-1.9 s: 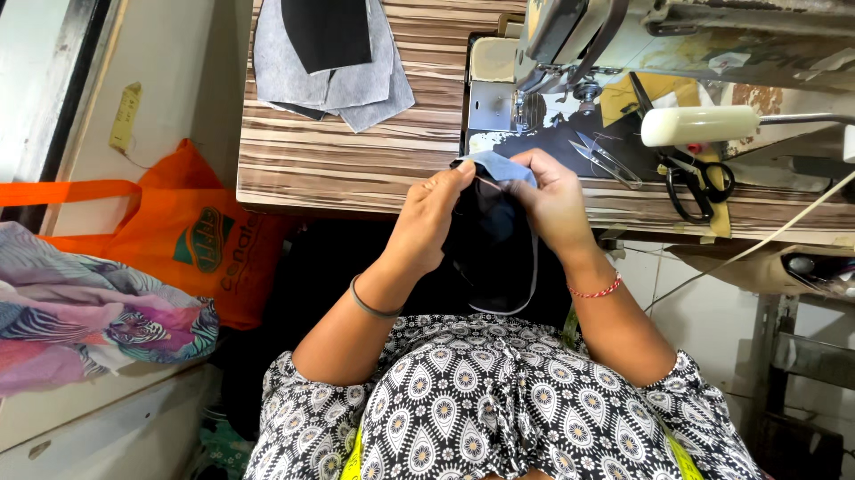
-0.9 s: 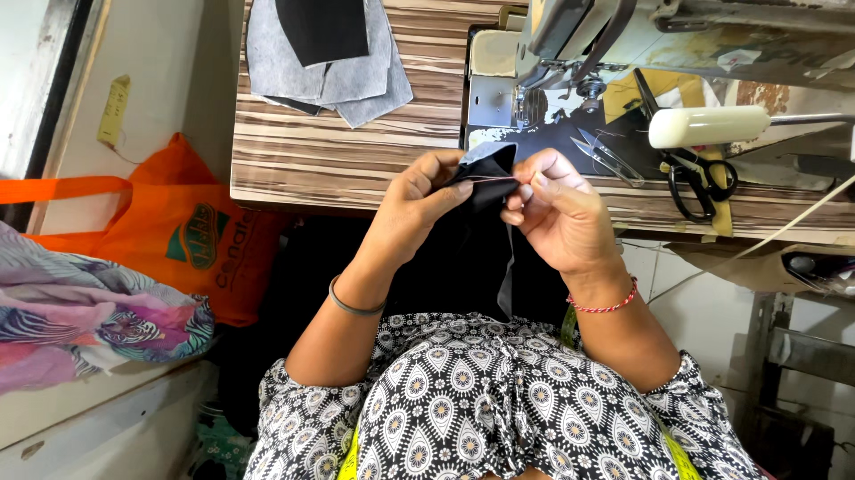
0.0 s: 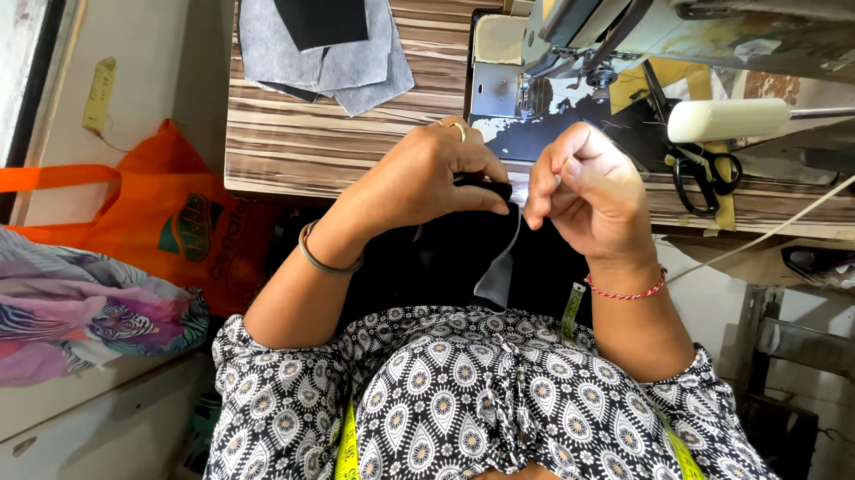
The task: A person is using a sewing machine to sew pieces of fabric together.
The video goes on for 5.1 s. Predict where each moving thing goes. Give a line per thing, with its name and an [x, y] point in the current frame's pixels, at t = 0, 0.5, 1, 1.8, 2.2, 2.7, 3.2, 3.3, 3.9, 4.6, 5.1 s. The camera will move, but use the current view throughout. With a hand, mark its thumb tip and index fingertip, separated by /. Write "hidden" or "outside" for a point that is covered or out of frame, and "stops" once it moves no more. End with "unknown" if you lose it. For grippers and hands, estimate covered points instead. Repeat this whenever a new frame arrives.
sewn black fabric collar piece: [474, 233] [466, 234] [474, 212] [452, 165] [424, 137] [426, 142] [490, 226] [492, 234] [462, 197] [451, 209] [461, 223]
left hand: [512, 212]/[506, 191] [499, 195]/[496, 188] [504, 149]/[503, 137] [347, 49]/[347, 57] [287, 92]/[255, 57] [520, 259]/[527, 244] [481, 222]/[472, 206] [490, 250]/[462, 237] [450, 153]/[456, 128] [457, 147]/[454, 132] [474, 154]/[464, 135]
right hand: [563, 166]/[553, 174] [556, 148]/[555, 160] [474, 206]/[521, 125] [547, 245]/[537, 248] [543, 146]/[542, 145] [568, 175]/[598, 145] [565, 181]/[549, 180] [558, 177]/[525, 172] [510, 171]/[520, 140] [474, 181]/[484, 156] [489, 183]/[480, 178]

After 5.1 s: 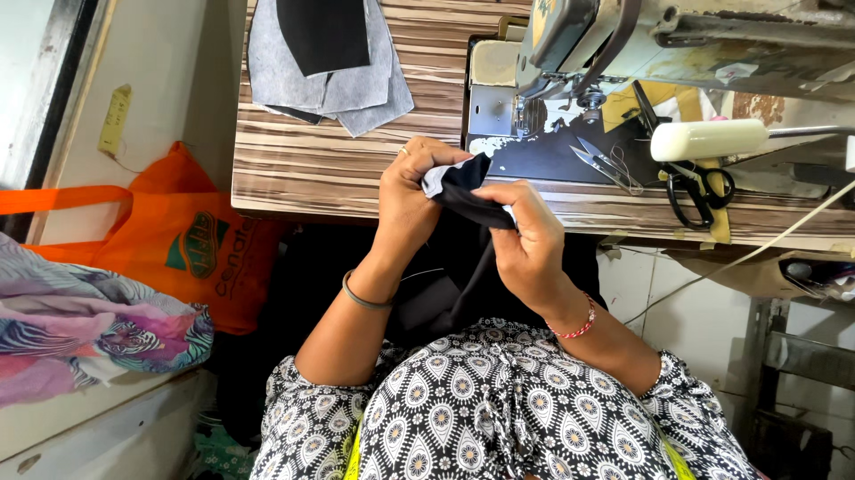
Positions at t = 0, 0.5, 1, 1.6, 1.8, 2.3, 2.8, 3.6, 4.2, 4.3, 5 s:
sewn black fabric collar piece: [461, 240] [482, 233] [487, 218] [492, 236] [487, 235] [482, 249] [455, 207] [480, 150] [464, 127] [464, 121] [430, 132]
left hand: [473, 173]/[463, 155] [455, 168]/[473, 183] [472, 183]/[490, 194] [502, 198]/[504, 177] [495, 186]/[495, 173] [514, 209]/[502, 205] [466, 178]/[468, 162] [462, 112]/[454, 92] [464, 165]/[464, 116] [468, 169]/[461, 133] [465, 210]/[428, 139]
right hand: [488, 201]/[479, 196] [482, 184]/[486, 169] [509, 189]/[511, 197] [537, 197]/[527, 206] [542, 207]/[518, 212] [557, 197]/[550, 205] [491, 218]/[512, 148] [535, 177]/[536, 187] [514, 178]/[535, 145] [511, 183]/[529, 145] [452, 190]/[454, 148]

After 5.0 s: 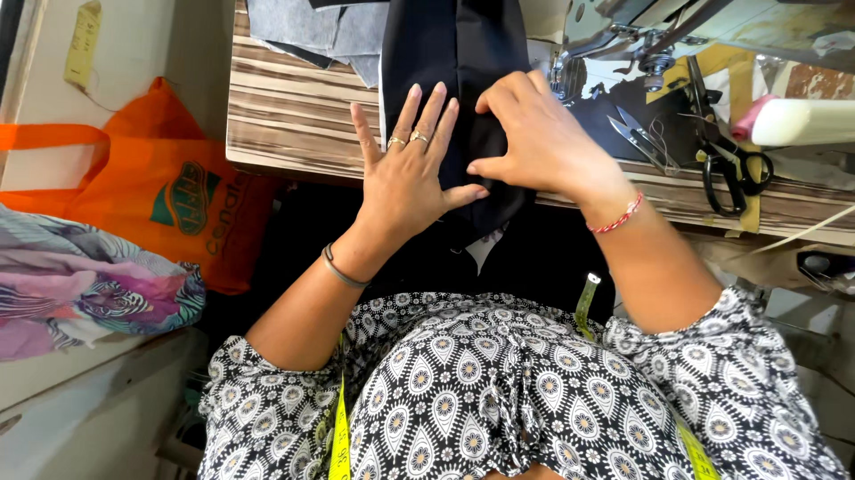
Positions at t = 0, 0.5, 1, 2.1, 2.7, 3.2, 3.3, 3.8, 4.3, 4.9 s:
sewn black fabric collar piece: [457, 93] [466, 94] [455, 107] [480, 119] [475, 101] [463, 89] [467, 90] [470, 109] [471, 151] [474, 174]
left hand: [487, 185]/[454, 102] [496, 195]/[447, 96] [495, 226]/[463, 155] [493, 176]/[453, 107] [481, 161]/[458, 76] [472, 181]/[441, 85] [483, 194]/[441, 103] [482, 197]/[439, 106] [502, 296]/[465, 203] [444, 194]/[404, 156]
right hand: [474, 161]/[481, 114] [469, 123]/[488, 58] [468, 146]/[484, 93] [452, 69]/[473, 7] [466, 58]/outside [465, 150]/[479, 81] [470, 155]/[486, 78] [467, 99]/[486, 56] [478, 54]/[508, 58] [489, 65]/[493, 81]

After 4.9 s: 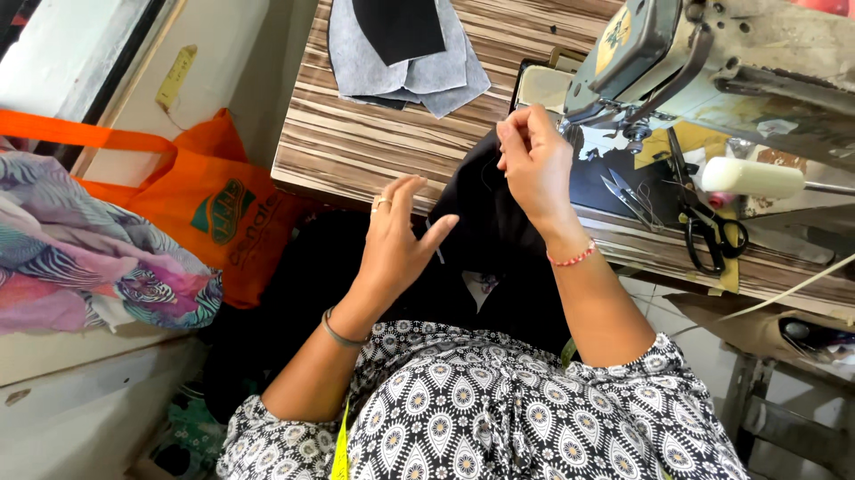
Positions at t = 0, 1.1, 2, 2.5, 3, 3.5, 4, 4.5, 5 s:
sewn black fabric collar piece: [488, 207] [512, 242] [670, 227] [607, 243] [570, 294] [563, 270] [564, 272] [650, 249] [477, 185]
left hand: [461, 220]/[431, 184] [487, 208]/[498, 183] [466, 287]/[470, 274] [357, 163]/[366, 153] [415, 249]/[445, 241] [555, 242]/[551, 232] [564, 227]/[568, 223] [380, 243]/[388, 235] [282, 122]/[277, 156]
right hand: [507, 120]/[510, 133] [553, 216]/[556, 222] unknown

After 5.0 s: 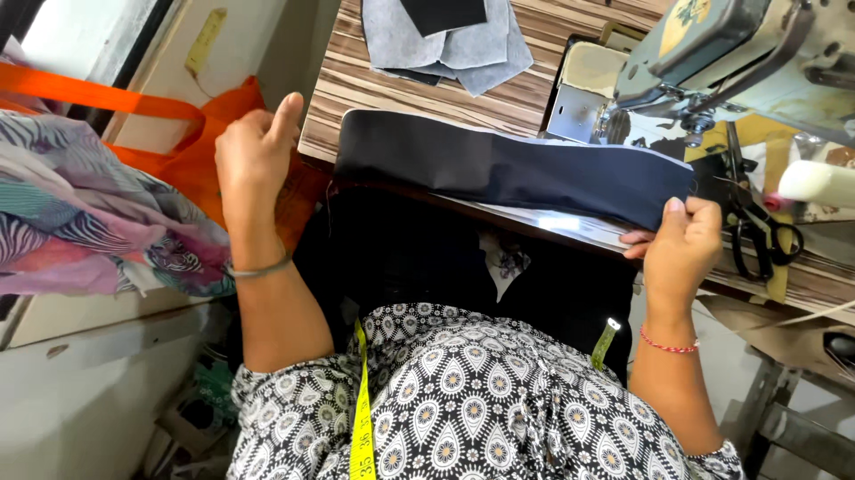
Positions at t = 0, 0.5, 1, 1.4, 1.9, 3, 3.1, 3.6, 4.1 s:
sewn black fabric collar piece: [508, 171] [502, 137] [496, 139] [470, 144] [471, 143] [461, 160] [467, 162] [452, 169] [426, 249]
left hand: [310, 96]/[303, 131] [351, 90]/[322, 114] [533, 185]/[533, 143] [375, 130]/[361, 92] [325, 113]/[306, 116] [327, 96]/[311, 72] [372, 123]/[359, 89] [311, 116]/[297, 118] [265, 157]/[242, 177]
right hand: [678, 203]/[675, 210] [675, 205]/[674, 216] [522, 223]/[535, 193] [552, 245]/[576, 197] [557, 247]/[579, 204] [577, 248]/[576, 227] [567, 250]/[569, 223] [579, 243]/[557, 230] [532, 302]/[508, 275]

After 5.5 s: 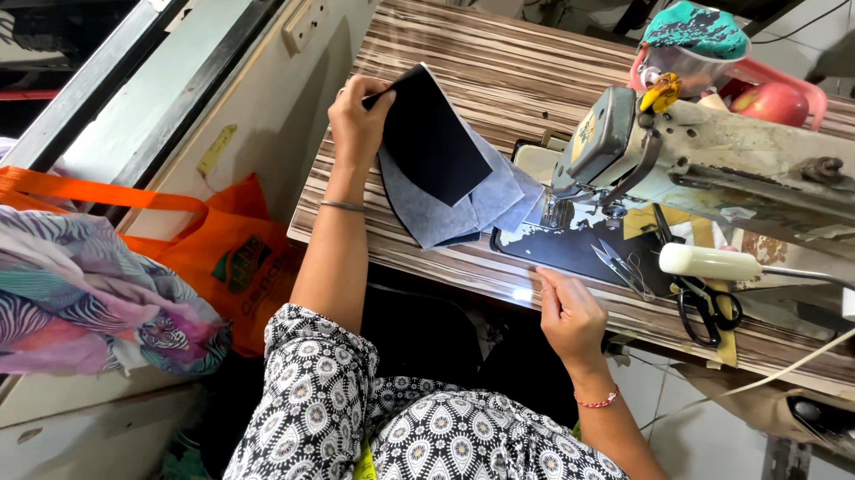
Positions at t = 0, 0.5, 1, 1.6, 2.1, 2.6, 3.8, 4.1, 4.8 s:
black fabric strip with grey interfacing: [427, 136] [452, 168] [518, 310] [553, 285] [519, 277] [480, 230] [471, 225] [454, 243] [533, 310]
stack of grey and black fabric pieces: [461, 193] [479, 170] stops
left hand: [391, 99]/[384, 97] [405, 148]/[403, 120] [486, 283]/[498, 250] [525, 314]/[497, 239] [457, 268]/[474, 217] [373, 185]/[369, 174] [345, 186]/[336, 179] [349, 185]/[338, 179] [530, 310]/[548, 256]
right hand: [551, 279]/[540, 271] [545, 272]/[536, 266] [534, 340]/[547, 249] [558, 313]/[565, 303] [545, 314]/[559, 271] [624, 296]/[638, 287] [617, 286]/[644, 271] [593, 324]/[595, 315] [543, 299]/[548, 275]

